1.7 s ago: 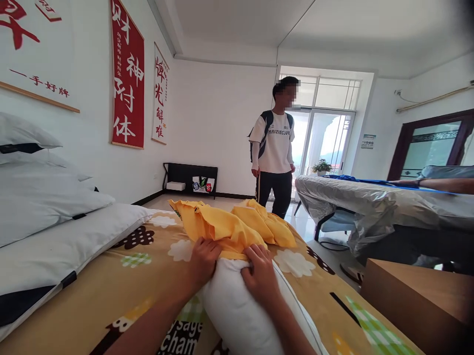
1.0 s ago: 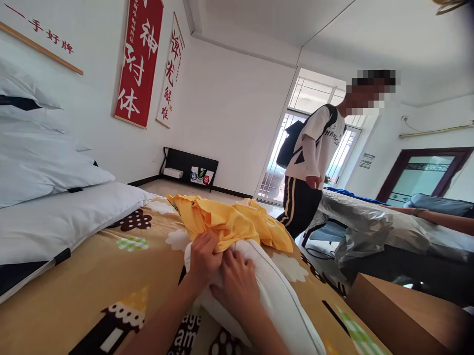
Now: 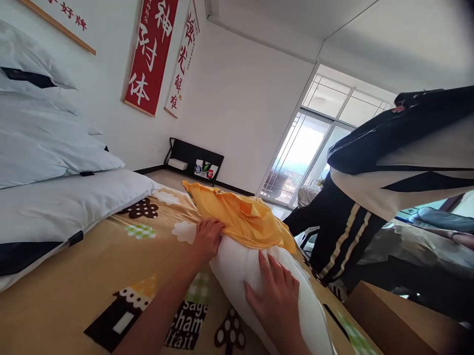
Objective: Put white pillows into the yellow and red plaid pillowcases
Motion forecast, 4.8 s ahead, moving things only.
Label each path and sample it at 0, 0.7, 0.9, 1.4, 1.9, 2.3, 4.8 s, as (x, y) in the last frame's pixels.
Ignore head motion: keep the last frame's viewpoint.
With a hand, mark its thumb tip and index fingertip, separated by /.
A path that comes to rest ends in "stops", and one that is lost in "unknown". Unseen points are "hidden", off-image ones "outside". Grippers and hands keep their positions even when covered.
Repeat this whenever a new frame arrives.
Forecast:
white pillow: (259, 286) (274, 294) (270, 294) (265, 299) (243, 314) (221, 326) (100, 290)
yellow pillowcase: (237, 217) (227, 219) (227, 224) (216, 231) (207, 248) (200, 240) (124, 196)
left hand: (217, 235)/(225, 228) (212, 245)/(220, 249) (212, 242)/(220, 244) (204, 267)/(210, 272) (173, 299)/(182, 300) (243, 275)/(246, 265) (70, 257)/(68, 268)
right hand: (250, 280)/(259, 256) (218, 277)/(219, 260) (212, 287)/(212, 264) (205, 296)/(199, 277) outside/(323, 337) (289, 340)/(269, 337) (83, 285)/(96, 280)

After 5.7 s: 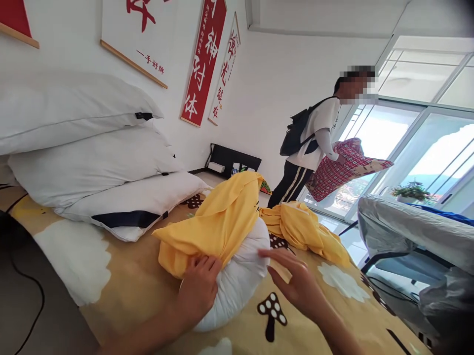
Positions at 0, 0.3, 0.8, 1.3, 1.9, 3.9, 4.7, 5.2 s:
white pillow: (233, 276) (232, 278) (255, 296) (264, 298) (258, 286) outside (334, 338) (311, 312)
yellow pillowcase: (215, 225) (214, 224) (257, 228) (334, 246) (311, 228) outside (429, 235) (421, 288)
left hand: (212, 282)/(222, 277) (214, 276)/(220, 275) (252, 264)/(242, 269) (245, 259)/(241, 261) (246, 237)/(247, 236) (341, 285)/(349, 307) (398, 256)/(401, 275) (331, 277)/(310, 291)
right hand: (263, 269)/(250, 251) (253, 250)/(238, 227) (291, 270)/(292, 266) (294, 294)/(301, 267) (264, 272)/(270, 258) unknown

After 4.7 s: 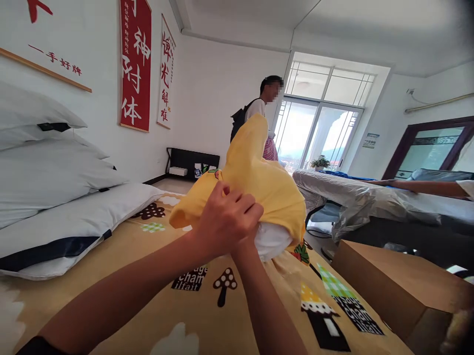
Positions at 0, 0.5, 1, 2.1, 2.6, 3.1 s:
white pillow: (239, 276) (233, 267) (207, 178) (200, 228) (202, 194) (200, 246)
yellow pillowcase: (256, 187) (254, 220) (239, 130) (201, 263) (201, 246) (190, 282)
left hand: (243, 205)/(247, 217) (212, 232)/(201, 248) (162, 131)/(142, 141) unknown

